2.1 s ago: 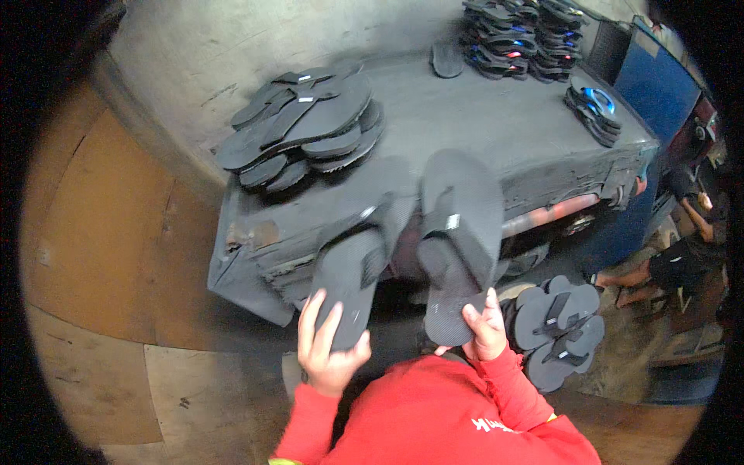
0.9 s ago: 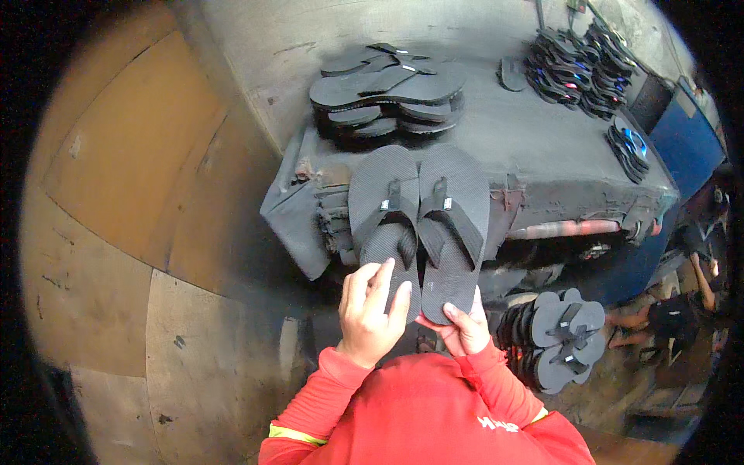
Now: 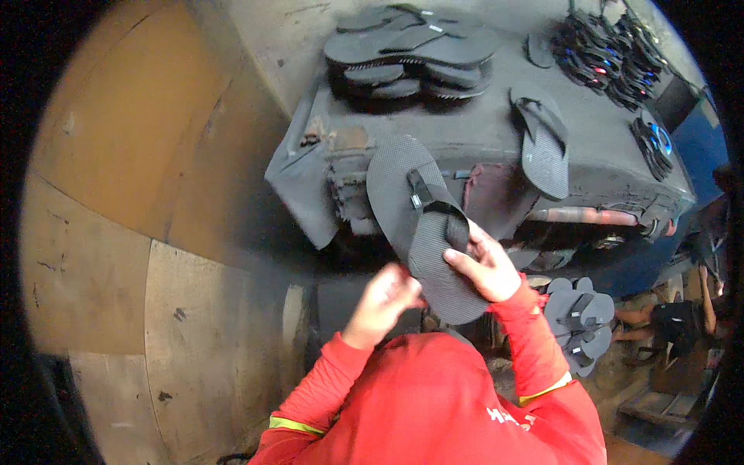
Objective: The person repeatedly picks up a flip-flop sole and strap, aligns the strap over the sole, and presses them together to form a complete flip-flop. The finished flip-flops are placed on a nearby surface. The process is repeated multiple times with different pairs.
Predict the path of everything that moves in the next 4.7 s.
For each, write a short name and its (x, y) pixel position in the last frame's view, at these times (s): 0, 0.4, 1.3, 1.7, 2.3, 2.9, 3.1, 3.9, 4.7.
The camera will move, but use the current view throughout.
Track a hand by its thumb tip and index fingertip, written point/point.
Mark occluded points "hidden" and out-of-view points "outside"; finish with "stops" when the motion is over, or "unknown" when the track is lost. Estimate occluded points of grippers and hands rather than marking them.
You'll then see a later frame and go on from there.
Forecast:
black flip-flop (left foot): (424, 227) (413, 297) (398, 264) (373, 255) (383, 259) (385, 256) (396, 257) (423, 211) (429, 179)
black flip-flop (right foot): (542, 142) (542, 142) (542, 142) (542, 142) (542, 142) (542, 142) (542, 142) (542, 142) (492, 202)
left hand: (415, 280)/(423, 267) (376, 268)/(389, 264) (391, 254)/(388, 249) (381, 255)/(373, 245) (390, 262)/(381, 248) (389, 255)/(380, 250) (389, 270)/(388, 258) (406, 283)/(383, 247) (461, 259)/(439, 217)
right hand: (450, 262)/(445, 212) (431, 331)/(427, 266) (394, 300)/(391, 259) (363, 307)/(368, 267) (390, 300)/(390, 259) (383, 302)/(388, 265) (400, 295)/(395, 266) (552, 201)/(513, 196) (480, 283)/(480, 252)

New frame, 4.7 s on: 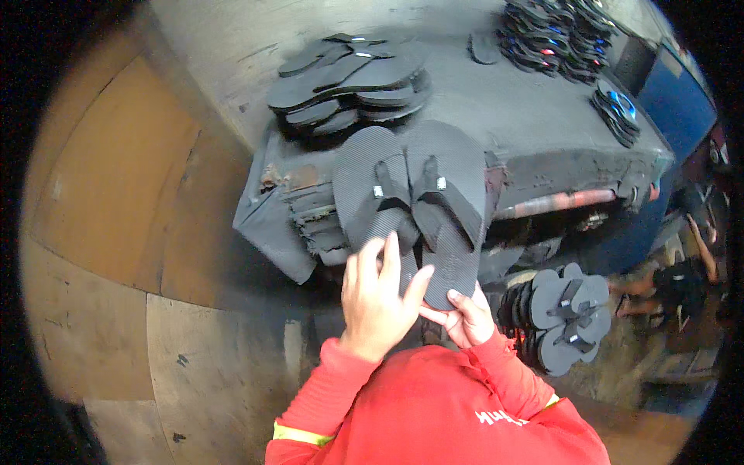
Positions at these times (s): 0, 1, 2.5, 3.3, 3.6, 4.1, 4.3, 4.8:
black flip-flop (left foot): (375, 203) (557, 299) stops
black flip-flop (right foot): (448, 212) (579, 287) (587, 289) stops
black flip-flop with white tag: (346, 74) (346, 74) (346, 74) (395, 285) (359, 312) (351, 285) (355, 285) (343, 281)
left hand: (423, 274)/(392, 238) (569, 311)/(563, 302) (575, 408)/(578, 402) (368, 330)/(366, 290) (357, 303)/(358, 301) (355, 273)/(351, 273) (363, 269)/(359, 278) (354, 275)/(350, 275)
right hand: (450, 293)/(448, 262) (587, 288)/(585, 284) (697, 296)/(691, 283) (413, 265)/(403, 248) (371, 333)/(370, 283) (357, 325)/(350, 297) (362, 317)/(358, 294) (361, 324)/(352, 303)

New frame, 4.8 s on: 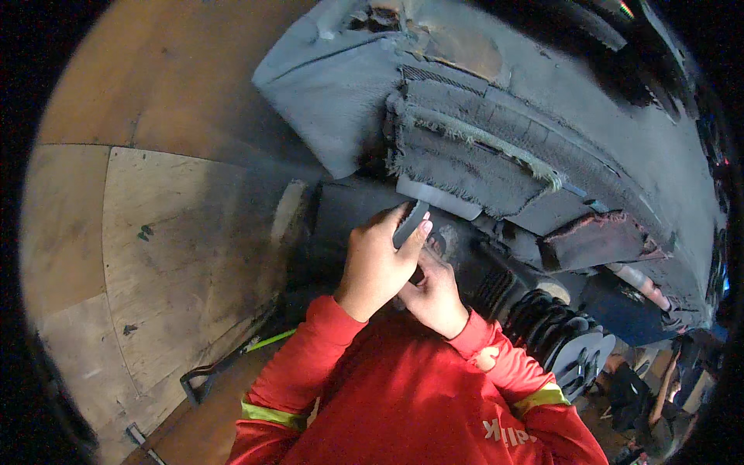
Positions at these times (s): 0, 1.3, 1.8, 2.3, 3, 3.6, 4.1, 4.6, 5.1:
black flip-flop with white tag: (410, 228) (420, 227) (414, 256) (384, 260) (429, 240) (389, 296) (398, 242) (420, 240) (415, 255)
left hand: (427, 222)/(418, 212) (438, 224)/(427, 216) (410, 278)/(404, 240) (375, 302)/(374, 265) (435, 253)/(436, 215) (354, 366)/(342, 317) (417, 261)/(410, 218) (401, 256)/(396, 223) (419, 280)/(420, 224)
right hand: (395, 276)/(397, 245) (410, 269)/(413, 239) (408, 275)/(401, 259) (414, 214)/(401, 192) (440, 229)/(420, 235) (420, 262)/(434, 215) (416, 216)/(387, 215) (451, 224)/(435, 229) (433, 217)/(435, 196)

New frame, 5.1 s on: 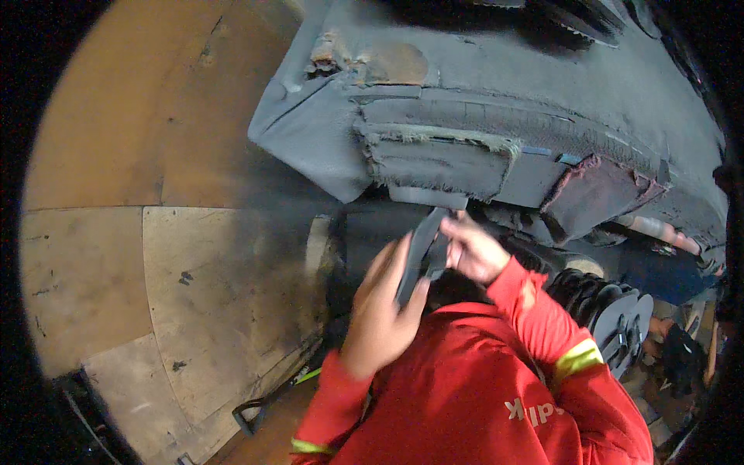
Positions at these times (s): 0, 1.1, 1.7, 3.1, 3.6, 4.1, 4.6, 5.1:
black flip-flop with white tag: (423, 253) (418, 275) (431, 232) (391, 300) (436, 266) (435, 231) (426, 229) (443, 234)
left hand: (426, 273)/(414, 222) (438, 234)/(438, 214) (439, 240)/(420, 216) (417, 244)/(414, 236) (437, 254)/(444, 214) (441, 237)/(424, 210) (442, 217)/(426, 219) (441, 244)/(430, 217)
right hand: (437, 218)/(439, 200) (426, 267)/(427, 214) (432, 254)/(431, 230) (405, 288)/(413, 229) (427, 278)/(443, 220) (438, 242)/(435, 225) (417, 281)/(419, 249) (460, 248)/(441, 226)

